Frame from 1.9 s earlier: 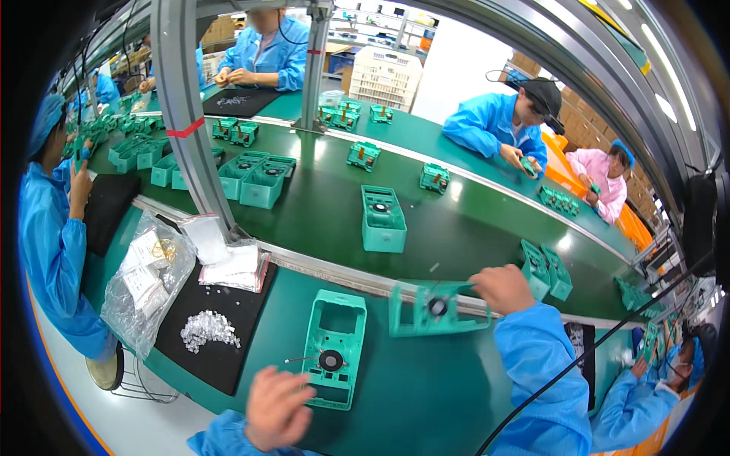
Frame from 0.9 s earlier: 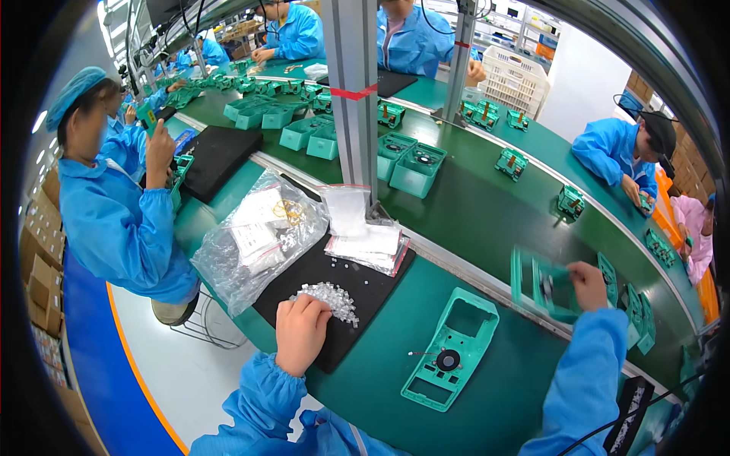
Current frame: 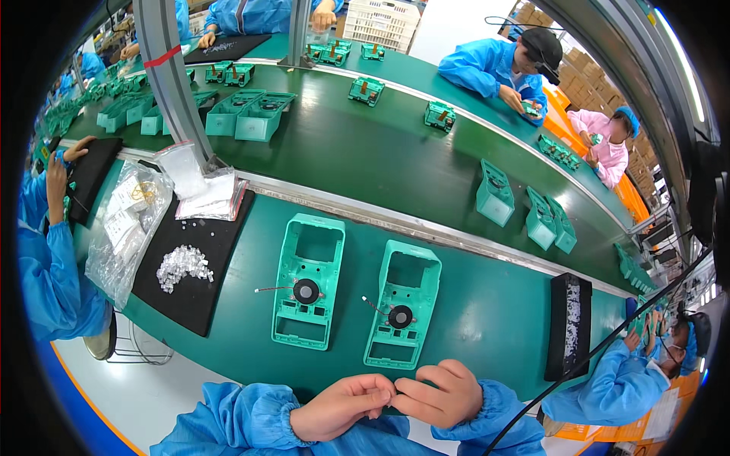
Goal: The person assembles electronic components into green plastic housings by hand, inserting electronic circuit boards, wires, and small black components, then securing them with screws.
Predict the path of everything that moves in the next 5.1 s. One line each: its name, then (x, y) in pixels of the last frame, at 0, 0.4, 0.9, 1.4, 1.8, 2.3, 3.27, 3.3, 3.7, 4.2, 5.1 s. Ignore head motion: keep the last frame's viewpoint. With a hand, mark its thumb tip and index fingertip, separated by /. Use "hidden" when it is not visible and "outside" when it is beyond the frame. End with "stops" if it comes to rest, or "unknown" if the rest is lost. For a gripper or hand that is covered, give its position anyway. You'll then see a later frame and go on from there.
green plastic housing with speaker: (404, 303) (404, 303) (404, 303) (404, 303) (404, 303) (398, 304) (386, 291) (386, 291) (383, 290) (373, 285) (356, 279)
left hand: (388, 392)/(395, 397) (387, 393)/(391, 390) (386, 397)/(396, 369) (388, 398)/(397, 369) (388, 398)/(396, 370) (387, 395)/(393, 368) (215, 242)/(215, 234) (214, 240)/(215, 232) (215, 243)/(215, 241) (355, 330)/(365, 327) (358, 320)/(369, 318)
right hand: (404, 399)/(396, 393) (404, 389)/(399, 384) (418, 299)/(426, 300) (416, 295)/(423, 297) (416, 297)/(422, 299) (414, 293)/(413, 279) (406, 278)/(399, 250) (405, 275)/(400, 248) (424, 273)/(426, 254) (406, 242)/(410, 224) (395, 238)/(403, 221)

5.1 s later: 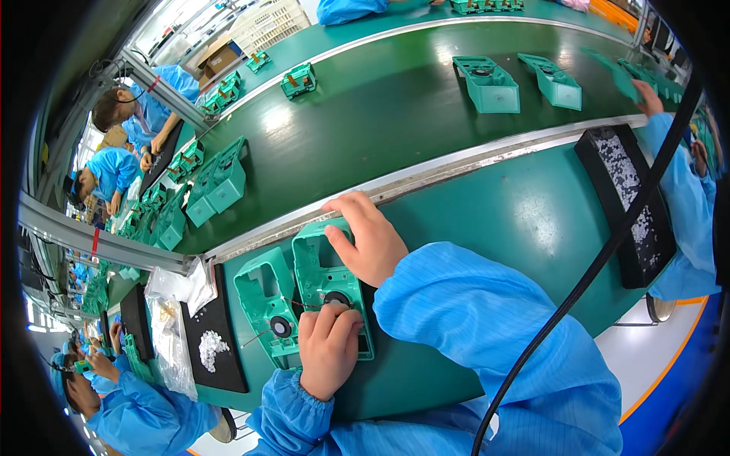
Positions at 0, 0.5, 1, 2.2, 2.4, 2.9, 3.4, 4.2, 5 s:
green plastic housing with speaker: (332, 285) (331, 286) (332, 285) (331, 285) (331, 286) (330, 287) (335, 286) (448, 91) (448, 88)
green plastic housing with speaker: (205, 190) (205, 190) (205, 190) (205, 190) (205, 190) (205, 190) (205, 190) (205, 190) (258, 160)
green plastic housing with speaker: (228, 177) (228, 177) (228, 177) (228, 177) (228, 177) (228, 177) (228, 177) (228, 177) (273, 127)
left hand: (351, 325)/(354, 321) (355, 326)/(356, 316) (354, 322)/(355, 316) (353, 326)/(355, 318) (356, 325)/(357, 316) (357, 321)/(358, 315) (365, 318)/(364, 313) (283, 384)/(276, 375) (276, 379)/(274, 374)

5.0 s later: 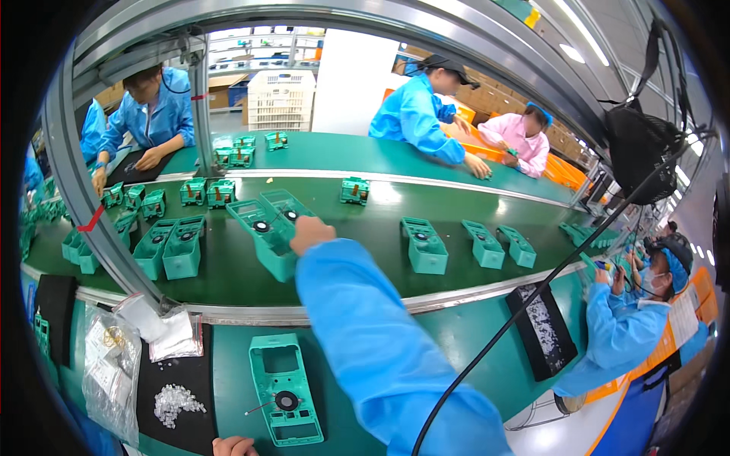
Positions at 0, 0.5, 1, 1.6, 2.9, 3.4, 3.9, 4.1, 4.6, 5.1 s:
green plastic housing with speaker: (262, 237) (360, 364) (343, 371) stops
green plastic housing with speaker: (292, 217) (410, 374) (394, 358) (394, 358) (437, 368) (428, 351) stops
left hand: (249, 448)/(249, 443) (237, 441)/(237, 436) (224, 446)/(224, 439) (239, 447)/(238, 441) unknown
right hand: (302, 239)/(301, 230) (384, 346)/(374, 340) (428, 278)/(430, 270) (442, 278)/(441, 259) (378, 392)/(383, 372) unknown

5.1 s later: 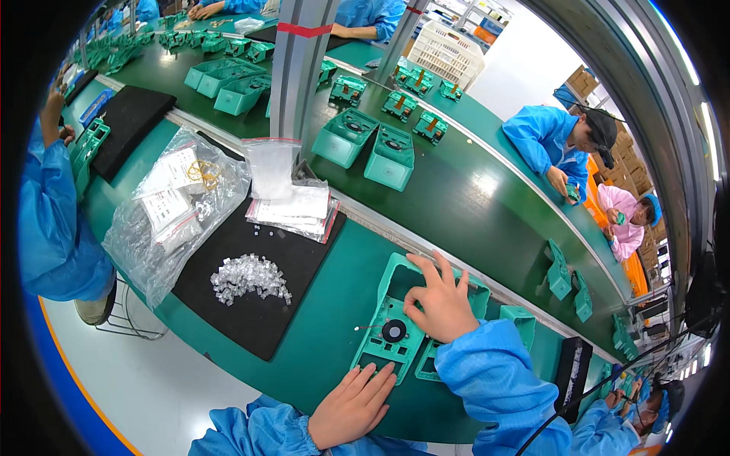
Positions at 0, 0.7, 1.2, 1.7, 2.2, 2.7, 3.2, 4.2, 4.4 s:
green plastic housing with speaker: (394, 319) (395, 325) (514, 226) (529, 244) (559, 255) stops
left hand: (386, 408)/(392, 381) (380, 406)/(389, 381) (247, 305)/(246, 288) (245, 289)/(242, 286) (250, 289)/(249, 288) (397, 419)/(403, 417) (424, 410)/(424, 405) (415, 414)/(425, 394) (415, 415)/(424, 394)
right hand: (411, 308)/(416, 311) (395, 288)/(383, 286) (527, 235)/(529, 234) (530, 257)/(533, 244) (411, 395)/(412, 383) (405, 421)/(406, 411) (423, 411)/(432, 407) (455, 319)/(459, 318) (453, 319)/(458, 318)

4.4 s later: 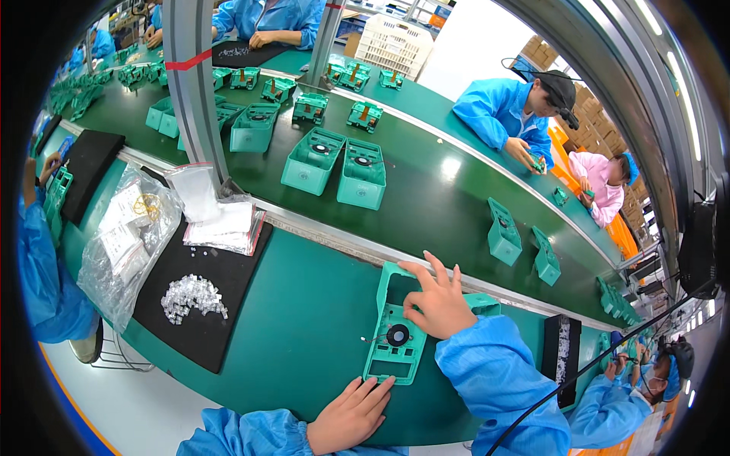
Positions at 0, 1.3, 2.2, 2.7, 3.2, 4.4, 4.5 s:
green plastic housing with speaker: (398, 324) (465, 222) (504, 232) stops
green plastic housing with speaker: (362, 173) (362, 173) (362, 227) (308, 315) stops
left hand: (382, 418)/(387, 396) (203, 321)/(198, 304) (205, 317)/(199, 317) (310, 404)/(313, 402) (426, 412)/(435, 407) (439, 421)/(455, 395) (439, 420)/(455, 395)
right hand: (409, 315)/(415, 313) (479, 230)/(482, 225) (403, 226)/(395, 216) (335, 423)/(322, 406) (440, 403)/(447, 406) (469, 329)/(474, 327) (469, 330)/(474, 327)

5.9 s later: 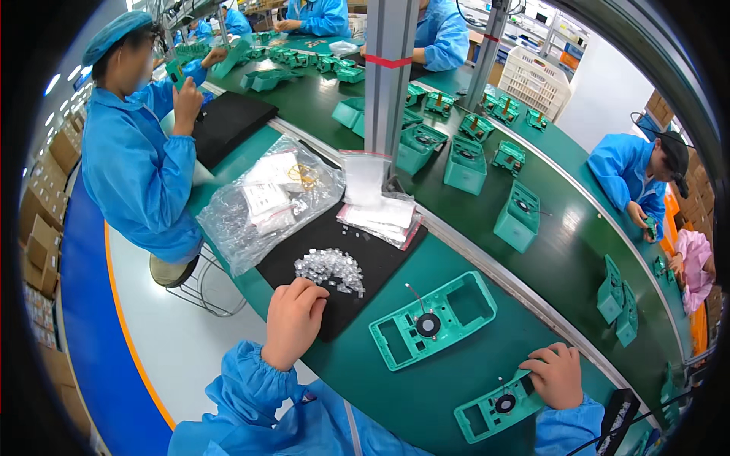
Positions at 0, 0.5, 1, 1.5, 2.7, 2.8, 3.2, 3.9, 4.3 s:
green plastic housing with speaker: (508, 402) (466, 384) (466, 382) (466, 378) (472, 373) stops
left hand: (325, 304)/(330, 299) (334, 235)/(335, 228) (338, 234)/(337, 232) (330, 229)/(330, 229) (413, 402)/(426, 403) (416, 402)/(429, 400) (425, 404)/(434, 400) stops
right hand: (532, 374)/(524, 369) (493, 365)/(493, 353) (496, 366)/(497, 353) (523, 360)/(534, 340) (508, 358)/(516, 343) (508, 357)/(515, 342) (503, 360)/(507, 346) stops

